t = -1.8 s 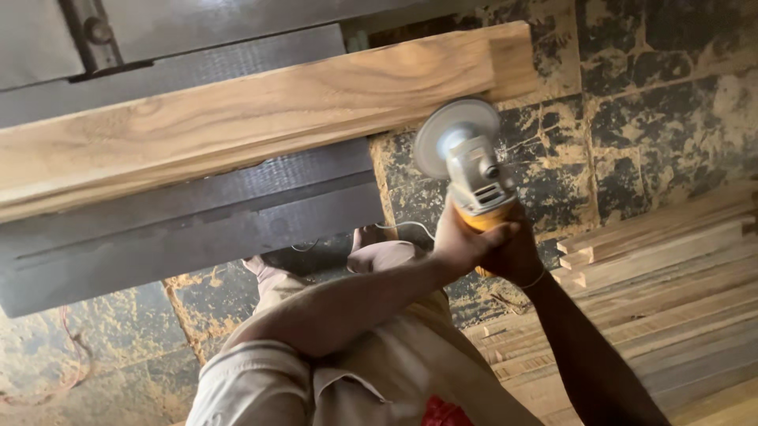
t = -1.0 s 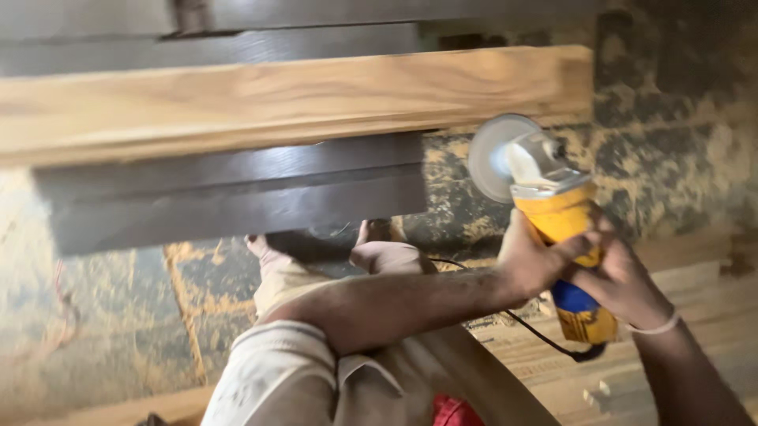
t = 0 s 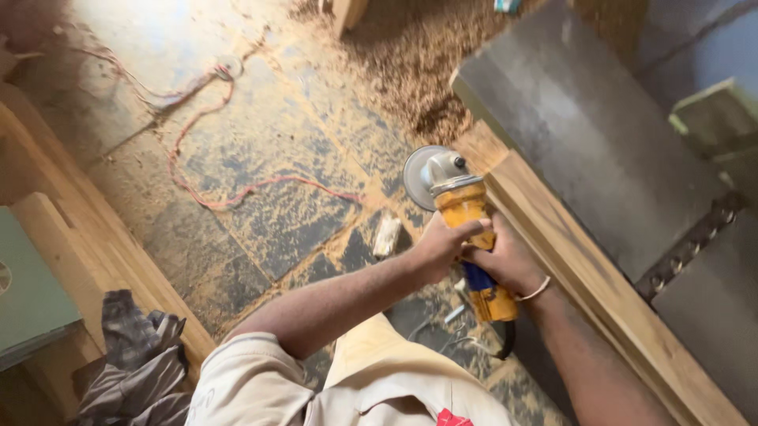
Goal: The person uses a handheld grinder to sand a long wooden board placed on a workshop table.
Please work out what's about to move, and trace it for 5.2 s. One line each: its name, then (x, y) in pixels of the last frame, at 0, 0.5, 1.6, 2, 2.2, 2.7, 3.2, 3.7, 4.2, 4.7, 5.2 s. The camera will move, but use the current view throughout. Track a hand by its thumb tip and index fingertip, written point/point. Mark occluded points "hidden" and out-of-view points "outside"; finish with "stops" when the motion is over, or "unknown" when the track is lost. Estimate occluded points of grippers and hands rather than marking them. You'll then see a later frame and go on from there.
yellow angle grinder: (462, 213) (661, 331) outside outside outside (648, 396) (516, 206) (584, 292) outside outside (651, 386)
long wooden board: (592, 296) (592, 296) (558, 306) (546, 304) (568, 286) (574, 305) stops
left hand: (486, 222)/(486, 209) (592, 361)/(584, 319) (598, 416)/(670, 392) (568, 388)/(649, 362) (590, 363)/(672, 331) outside/(654, 414) (532, 212)/(525, 211) (604, 307)/(596, 296) outside outside (680, 409)/(661, 387)
right hand: (464, 253)/(475, 221) (601, 366)/(635, 332) outside outside outside outside/(673, 403) (516, 254)/(534, 218) (582, 340)/(606, 305) outside outside outside/(666, 399)

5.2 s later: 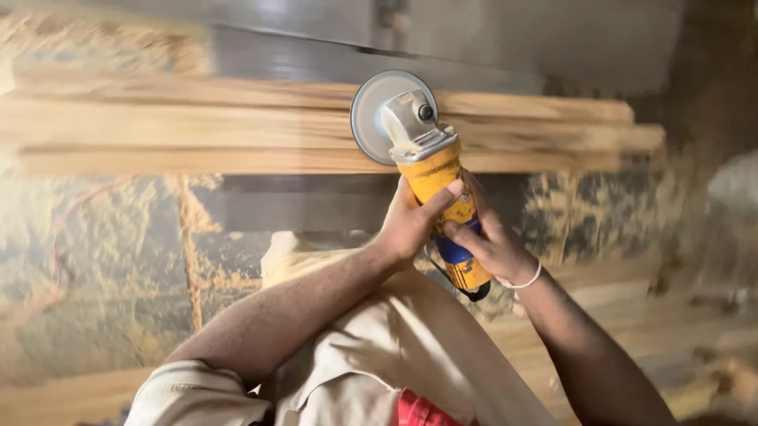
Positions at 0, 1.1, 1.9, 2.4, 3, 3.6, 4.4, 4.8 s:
yellow angle grinder: (432, 178) (214, 154) (347, 187) (531, 192) (635, 196) (651, 193) (570, 191) (475, 191)
left hand: (455, 188)/(444, 166) (212, 159)/(219, 129) (369, 203)/(377, 190) (557, 209)/(547, 196) (666, 215)/(643, 208) (652, 205)/(631, 197) (588, 208)/(566, 190) (499, 202)/(485, 181)
right hand: (448, 228)/(456, 171) (248, 203)/(257, 142) (364, 238)/(366, 173) (536, 236)/(544, 190) (634, 233)/(633, 207) (660, 232)/(646, 207) (572, 244)/(582, 201) (487, 248)/(498, 191)

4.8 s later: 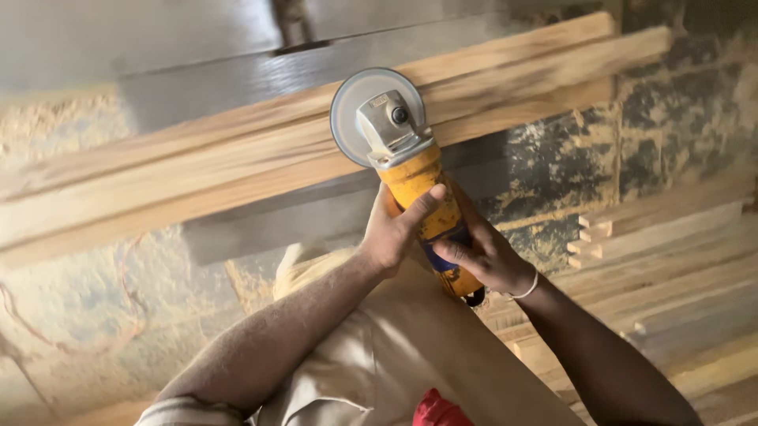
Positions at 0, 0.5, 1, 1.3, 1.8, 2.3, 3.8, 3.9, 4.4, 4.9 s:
yellow angle grinder: (415, 183) (189, 228) outside (125, 237) (344, 194) (535, 148) (66, 240) (16, 249) (107, 248) (326, 202)
left hand: (437, 193)/(430, 168) (192, 237)/(204, 208) outside (126, 246)/(149, 219) (361, 207)/(371, 192) (571, 161)/(560, 154) (41, 262)/(79, 226) outside/(40, 232) (88, 267)/(126, 229) (336, 219)/(351, 196)
right hand: (438, 245)/(443, 176) (237, 284)/(226, 209) (37, 316)/(24, 253) (174, 295)/(169, 218) (366, 255)/(372, 194) (543, 211)/(541, 162) (129, 283)/(119, 220) (78, 292)/(68, 231) (159, 296)/(151, 222) (350, 260)/(355, 194)

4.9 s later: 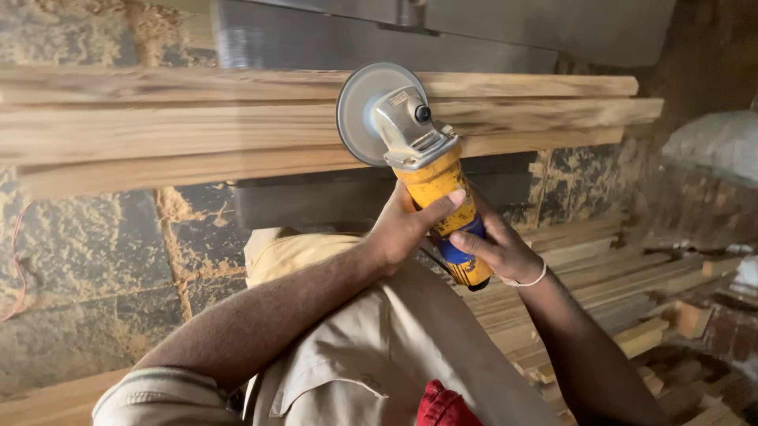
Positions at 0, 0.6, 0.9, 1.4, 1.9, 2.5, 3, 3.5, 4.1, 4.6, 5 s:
yellow angle grinder: (432, 180) (576, 169) (632, 160) (587, 166) (585, 175) (638, 167) (559, 171) (410, 174) (47, 186) (297, 179) (454, 173)
left hand: (459, 196)/(455, 178) (608, 183)/(583, 173) (668, 174)/(637, 170) (619, 178)/(589, 160) (610, 184)/(585, 178) (653, 179)/(626, 171) (580, 181)/(558, 166) (431, 181)/(415, 159) (57, 190)/(85, 166) (320, 188)/(317, 162) (482, 185)/(475, 171)
right hand: (454, 236)/(450, 177) (588, 217)/(573, 179) (638, 201)/(619, 171) (593, 220)/(598, 176) (597, 223)/(595, 180) (642, 207)/(635, 179) (569, 224)/(577, 174) (438, 235)/(431, 167) (146, 245)/(109, 161) (344, 245)/(334, 169) (477, 234)/(475, 174)

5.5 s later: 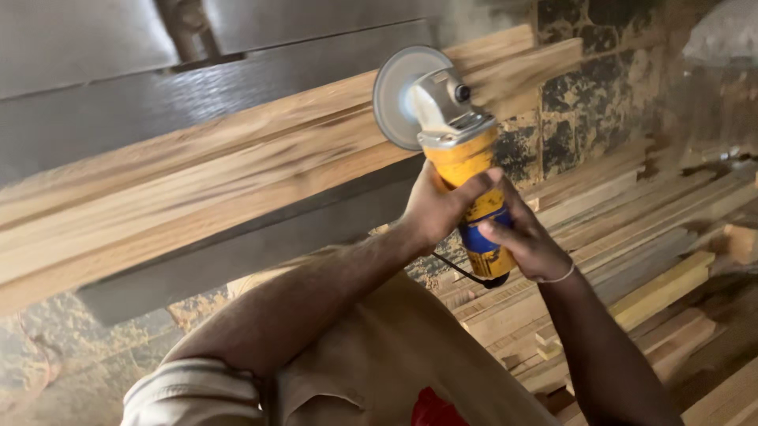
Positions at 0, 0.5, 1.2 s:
yellow angle grinder: (463, 163) (574, 127) (522, 159)
left hand: (494, 176)/(476, 161) (613, 138)/(600, 136) (550, 172)/(532, 156)
right hand: (481, 228)/(479, 168) (575, 183)/(568, 140) (540, 214)/(534, 164)

